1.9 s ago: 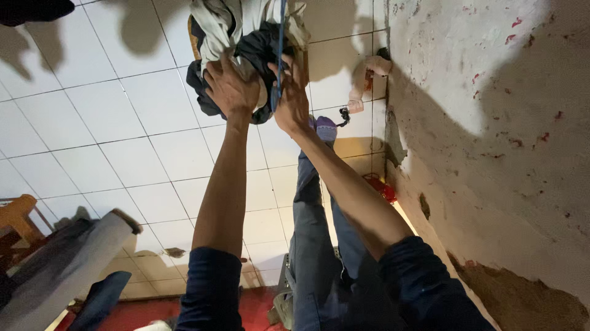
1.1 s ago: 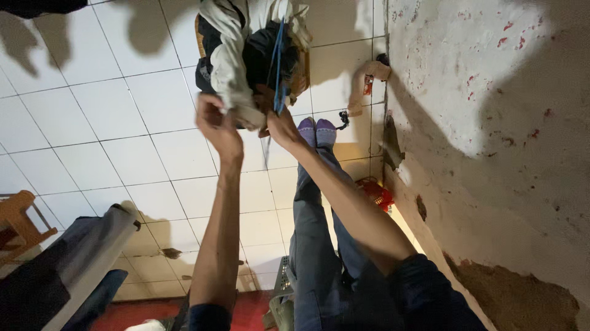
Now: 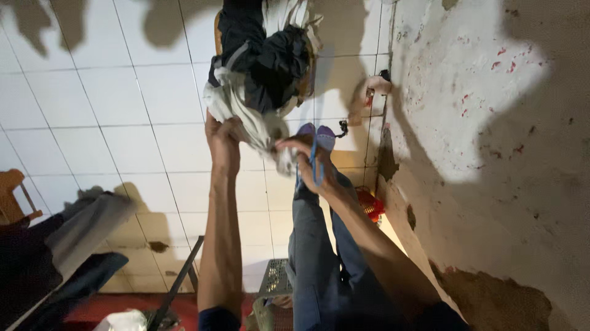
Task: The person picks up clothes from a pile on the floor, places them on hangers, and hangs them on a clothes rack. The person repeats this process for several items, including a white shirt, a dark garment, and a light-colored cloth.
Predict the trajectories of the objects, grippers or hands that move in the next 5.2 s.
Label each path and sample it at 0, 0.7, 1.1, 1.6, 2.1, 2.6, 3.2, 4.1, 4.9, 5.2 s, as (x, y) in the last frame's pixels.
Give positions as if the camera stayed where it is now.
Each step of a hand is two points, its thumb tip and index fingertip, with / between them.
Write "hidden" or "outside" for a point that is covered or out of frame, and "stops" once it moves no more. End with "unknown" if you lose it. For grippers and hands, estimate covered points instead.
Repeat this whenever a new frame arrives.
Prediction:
white tank top: (251, 120) (283, 177) (266, 222) (246, 214) (288, 228) (316, 223) (288, 248) (275, 293) outside outside
blue plastic hanger: (314, 138) (358, 153) (318, 201) (310, 214) (375, 253) (384, 235) (368, 252) (309, 289) (333, 321) outside
left hand: (235, 123)/(228, 99) (274, 211)/(262, 185) (251, 273)/(259, 220) (209, 211)/(203, 196) (234, 245)/(235, 208) (306, 240)/(310, 219) (281, 246)/(293, 229) (132, 227)/(140, 207) (207, 310)/(192, 282) outside
right hand: (302, 155)/(284, 150) (313, 163)/(307, 169) (289, 219)/(276, 206) (282, 234)/(276, 209) (329, 247)/(326, 233) (336, 225)/(329, 208) (317, 267)/(315, 245) outside/(352, 296) outside/(326, 317) (345, 313)/(334, 293)

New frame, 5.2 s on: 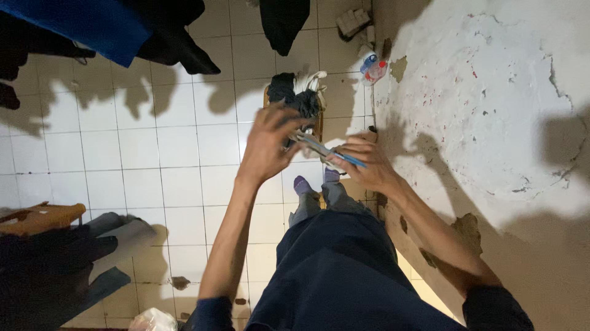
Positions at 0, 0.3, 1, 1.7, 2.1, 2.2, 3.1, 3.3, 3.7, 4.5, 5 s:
white tank top: (313, 149) (328, 156) (333, 135) (329, 134) (323, 132) (320, 135) (312, 133) (313, 140) (309, 140) (259, 138) (189, 151)
blue plastic hanger: (330, 153) (334, 132) (331, 98) (330, 116) (316, 118) (315, 116) (309, 123) (313, 124) (308, 117) (259, 101) (196, 138)
left hand: (302, 141)/(303, 124) (303, 140)/(301, 140) (290, 131)/(291, 138) (277, 135)/(278, 138) (279, 132)/(280, 136) (278, 131)/(280, 134) (270, 132)/(274, 135) (278, 129)/(280, 132) (279, 118)/(279, 111) (216, 121)/(199, 99) (161, 132)/(154, 113)
right hand: (334, 158)/(330, 160) (352, 158)/(348, 140) (379, 117)/(377, 107) (403, 101)/(403, 93) (366, 112)/(367, 100) (367, 106)/(369, 94) (361, 120)/(356, 110) (341, 127)/(341, 112) (342, 127)/(338, 131) (294, 127)/(280, 122) (217, 159)/(206, 150)

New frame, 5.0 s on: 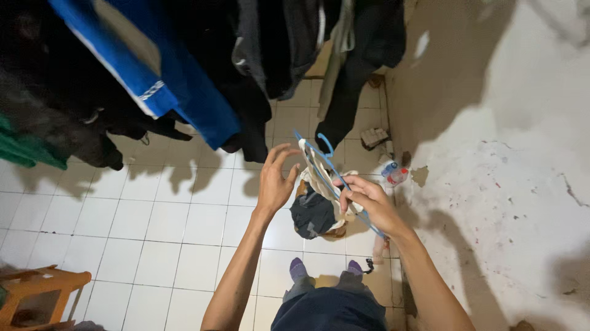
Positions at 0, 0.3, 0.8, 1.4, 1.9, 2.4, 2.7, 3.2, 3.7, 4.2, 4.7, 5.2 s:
white tank top: (323, 182) (283, 197) (243, 208) (174, 185) (127, 187) (124, 89) (152, 48) (167, 17) outside outside outside outside
blue plastic hanger: (332, 173) (276, 182) (211, 192) outside outside outside outside hidden outside outside outside outside
left hand: (297, 167)/(299, 152) (269, 161)/(270, 146) (248, 155)/(247, 141) (211, 136)/(211, 120) (180, 95)/(178, 71) outside outside outside outside outside outside (272, 2)/outside
right hand: (347, 191)/(334, 184) (309, 196)/(300, 184) (275, 182)/(262, 165) (213, 155)/(207, 135) (203, 131)/(197, 113) outside outside outside outside outside outside outside

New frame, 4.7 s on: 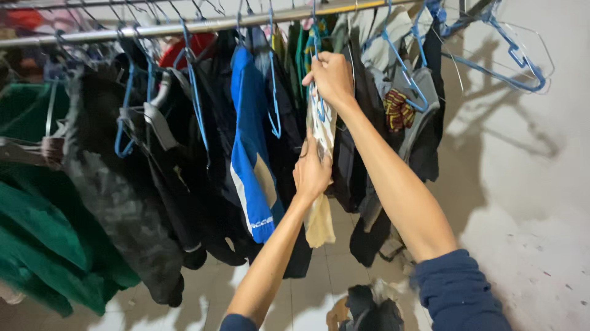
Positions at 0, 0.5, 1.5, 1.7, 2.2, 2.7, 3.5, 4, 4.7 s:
white tank top: (320, 156) (324, 177) (317, 165) (319, 166) (332, 139) (310, 158) (317, 157) stops
left hand: (326, 154)/(306, 126) (334, 160)/(329, 147) (307, 161)/(311, 145) (291, 145)/(290, 134) (281, 136)/(275, 124) (306, 151)/(296, 127) (328, 188)/(339, 173) (353, 195)/(367, 184) (498, 167)/(518, 161)
right hand: (314, 56)/(310, 64) (313, 66)/(308, 75) (287, 176)/(284, 167) (302, 155)/(305, 146) (321, 174)/(315, 154) (323, 166)/(325, 162) (337, 192)/(338, 180) (376, 200)/(374, 193) (540, 146)/(540, 139)

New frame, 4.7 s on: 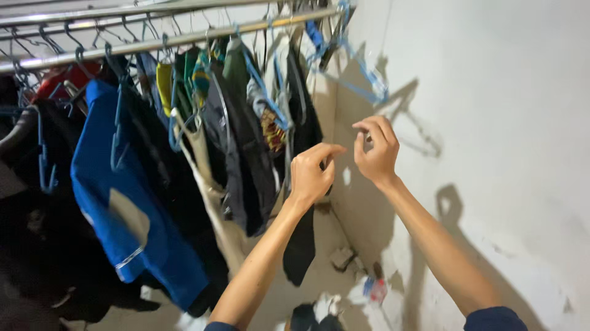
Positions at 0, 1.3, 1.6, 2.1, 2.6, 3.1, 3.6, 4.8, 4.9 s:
thin wire hanger: (298, 62) (298, 62) (298, 62) (338, 83) (366, 144) (367, 173) (361, 202) (326, 265) (324, 267)
left hand: (330, 156)/(341, 147) (337, 105)/(344, 94) (339, 107)/(346, 95) (348, 121)/(347, 102) (367, 167)/(370, 150) (372, 193)/(375, 177) (362, 216)/(366, 204) (333, 283)/(332, 274) (331, 290)/(332, 280)
right hand: (362, 132)/(357, 126) (359, 64)/(359, 55) (356, 56)/(356, 48) (383, 112)/(384, 102) (394, 188)/(395, 178) (389, 210)/(390, 201) (376, 229)/(378, 222) (338, 294)/(338, 288) (339, 290)/(339, 287)

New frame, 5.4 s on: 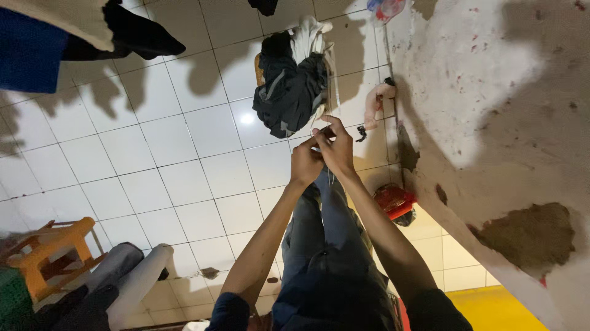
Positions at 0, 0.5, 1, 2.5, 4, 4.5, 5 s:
thin wire hanger: (332, 120) (345, 112) (343, 142) (275, 127) (281, 228) (259, 197) (230, 199)
black garment with grey waistband: (289, 89) (286, 94) (287, 98) (287, 112) (256, 139) (242, 132) (231, 134)
left hand: (322, 152)/(326, 138) (311, 100)/(306, 86) (303, 104)/(297, 95) (256, 161)/(257, 155) (137, 286)/(129, 276) (93, 273)/(84, 258) (42, 292)/(39, 288)
right hand: (316, 131)/(322, 119) (340, 132)/(338, 131) (345, 149)/(340, 150) (274, 157)/(273, 144) (298, 238)/(310, 221) (285, 191)/(289, 188) (242, 206)/(251, 195)

